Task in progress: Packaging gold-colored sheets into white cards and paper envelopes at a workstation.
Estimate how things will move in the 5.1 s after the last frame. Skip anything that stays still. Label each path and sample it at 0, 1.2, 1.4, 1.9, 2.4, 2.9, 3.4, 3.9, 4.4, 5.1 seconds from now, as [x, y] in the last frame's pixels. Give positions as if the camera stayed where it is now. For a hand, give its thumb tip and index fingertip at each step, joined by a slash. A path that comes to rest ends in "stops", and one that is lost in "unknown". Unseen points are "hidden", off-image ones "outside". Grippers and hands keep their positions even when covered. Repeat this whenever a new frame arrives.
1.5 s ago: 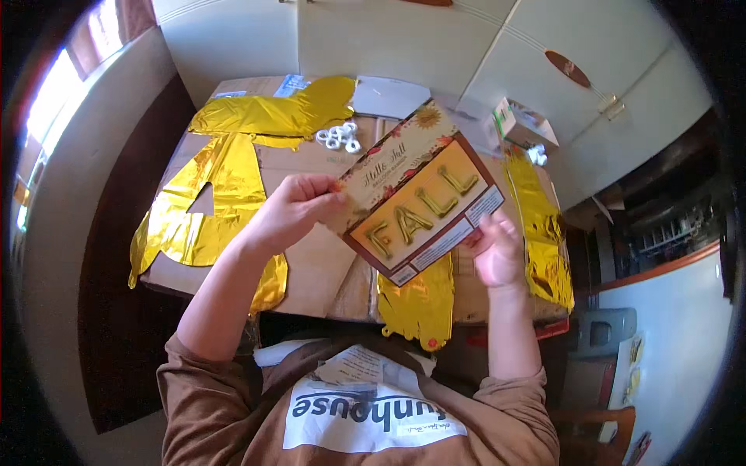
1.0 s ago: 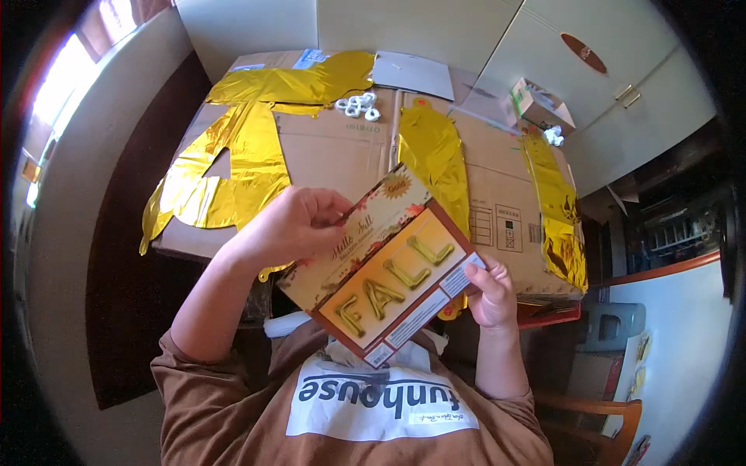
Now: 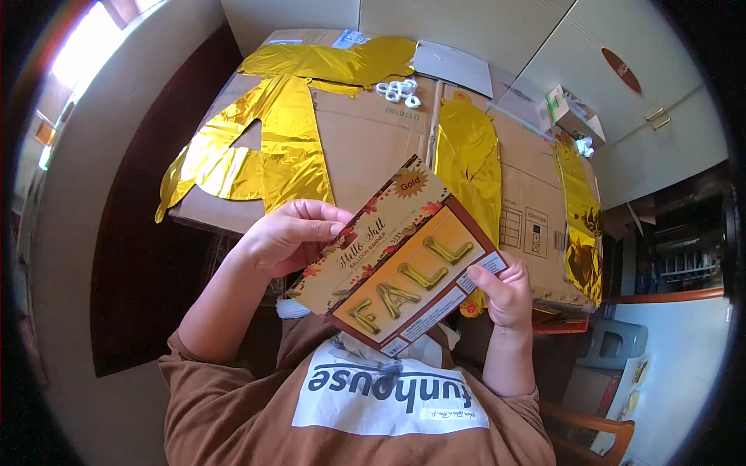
printed FALL card with white back: [399, 259] [485, 273] [481, 276] [390, 286] [459, 199] [467, 199] [470, 226] [473, 238] [471, 255] [533, 196]
gold foil letter balloon: [470, 181] [470, 181] [470, 181] [470, 181] [470, 181] [470, 181] [514, 279] [498, 293] [500, 307] [587, 197]
left hand: [335, 222]/[350, 218] [376, 323]/[400, 299] [360, 323]/[381, 297] [318, 299]/[324, 294] [269, 309]/[262, 307] [439, 229]/[456, 211] [436, 252]/[452, 236] [443, 250]/[462, 234] [443, 269]/[465, 253] [444, 205]/[455, 185]
right hand: [472, 268]/[464, 257] [399, 326]/[400, 318] [392, 323]/[391, 313] [459, 252]/[470, 242] [468, 151]/[471, 151] [501, 283]/[506, 302] [469, 316]/[460, 314] [481, 302]/[474, 295] [490, 299]/[481, 288] [567, 245]/[570, 246]

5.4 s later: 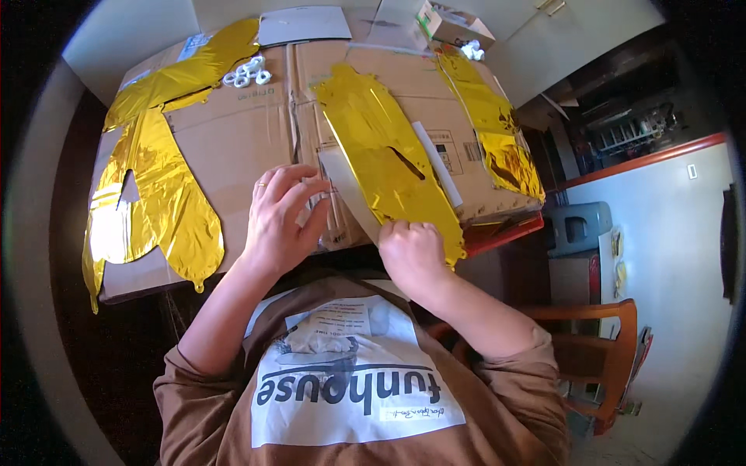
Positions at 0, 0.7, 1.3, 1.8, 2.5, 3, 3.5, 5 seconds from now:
printed FALL card with white back: [350, 186] [337, 179] [338, 187] [337, 188] [339, 182] [461, 169] [419, 143] [422, 147]
gold foil letter balloon: [388, 163] [392, 195] [388, 187] [386, 187] [387, 177] [407, 159] [368, 136] [373, 132]
left hand: [321, 202]/[324, 185] [371, 242]/[372, 223] [372, 256]/[369, 237] [371, 258]/[370, 241] [353, 247]/[364, 234] [361, 192]/[370, 183] [331, 205]/[342, 194] [322, 165]/[323, 140]
right hand: [393, 240]/[396, 240] [435, 223]/[436, 197] [435, 233]/[432, 208] [433, 235]/[429, 210] [436, 225]/[431, 209] [475, 183]/[476, 165] [422, 190]/[417, 172] [336, 254]/[337, 201]

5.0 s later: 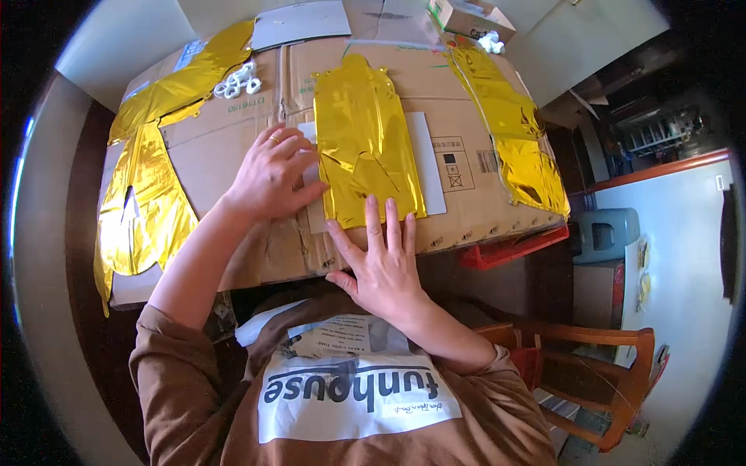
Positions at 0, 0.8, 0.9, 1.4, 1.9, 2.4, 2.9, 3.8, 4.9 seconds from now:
left hand: [316, 181]/[316, 154] [375, 101]/[388, 91] [357, 79]/[367, 69] [349, 160]/[345, 108] [356, 160]/[363, 138] [344, 175]/[345, 133] [357, 208]/[328, 149] [389, 201]/[358, 146] unknown
right hand: [331, 275]/[332, 221] [329, 278]/[330, 223] [330, 279]/[330, 222] [337, 275]/[334, 222] [339, 271]/[334, 221] [380, 214]/[378, 173] unknown

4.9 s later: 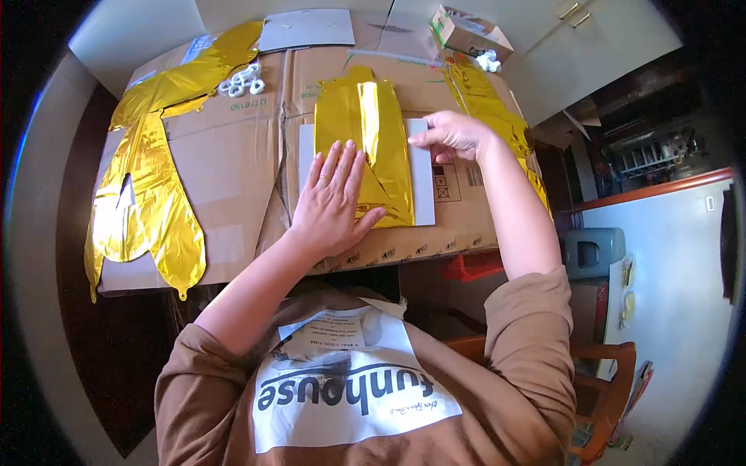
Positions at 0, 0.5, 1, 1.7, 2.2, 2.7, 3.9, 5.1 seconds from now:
printed FALL card with white back: [421, 175] [481, 126] [427, 279] [430, 174] [360, 259] [370, 272] [350, 345] [341, 376]
gold foil letter balloon: hidden hidden [370, 153] [379, 161] [374, 169] [367, 180] [348, 250] [339, 284]
right hand: [409, 140]/[413, 138] [528, 116]/[524, 112] [463, 231]/[462, 236] [392, 227]/[410, 185] [389, 239]/[410, 194] [428, 235]/[446, 220] [401, 265]/[402, 261] [391, 290]/[391, 269]

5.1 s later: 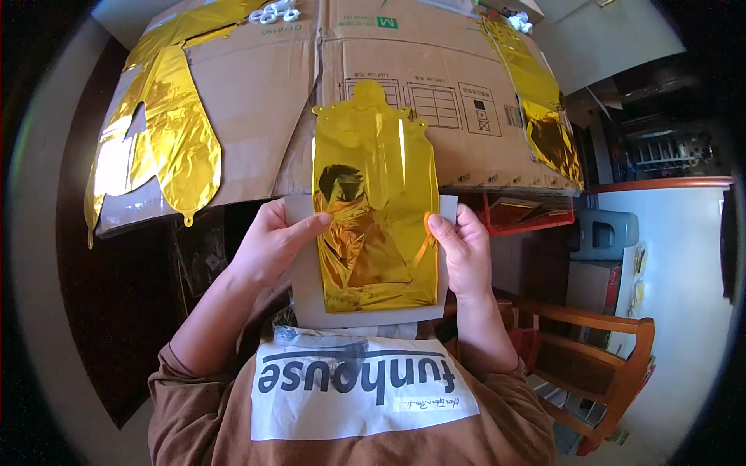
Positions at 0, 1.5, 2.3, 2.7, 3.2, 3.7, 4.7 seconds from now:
printed FALL card with white back: [371, 317] [292, 284] [400, 172] [402, 173] [402, 173] [402, 173] [396, 192]
gold foil letter balloon: [375, 204] [394, 270] [409, 117] [411, 120] [411, 120] [411, 120] [398, 131]
left hand: [327, 216]/[333, 204] [330, 207]/[319, 183] [390, 126]/[386, 73] [390, 130]/[387, 76] [397, 145]/[395, 78] [395, 150]/[396, 79] [344, 99]/[345, 75]
right hand: [431, 217]/[431, 196] [475, 216]/[468, 216] [434, 91]/[432, 97] [454, 90]/[467, 81] [424, 140]/[447, 96] [459, 134]/[480, 92] unknown

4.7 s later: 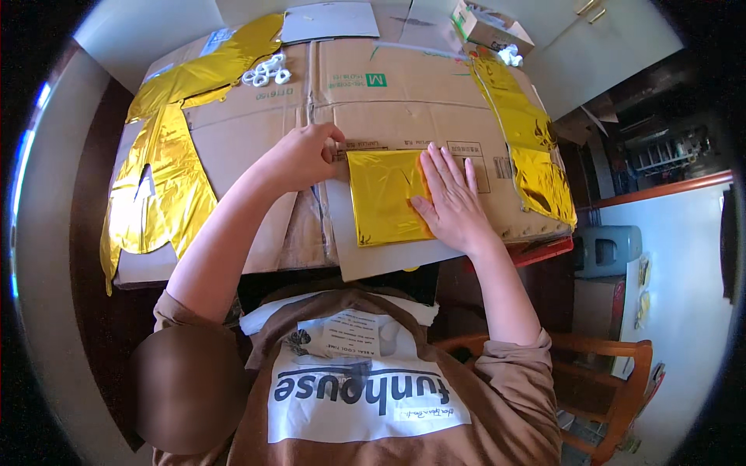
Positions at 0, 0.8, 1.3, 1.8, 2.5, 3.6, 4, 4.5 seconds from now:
printed FALL card with white back: [390, 255] [372, 243] [379, 245] [371, 294] stops
gold foil letter balloon: [392, 196] [377, 185] [389, 192] [379, 238] [378, 236] [373, 236] stops
left hand: [339, 167]/[339, 140] [344, 142]/[338, 128] [388, 161]/[385, 131] [386, 206]/[384, 181] [400, 190]/[387, 187] [395, 192]/[379, 193] [409, 177]/[381, 190] [405, 176]/[380, 190]

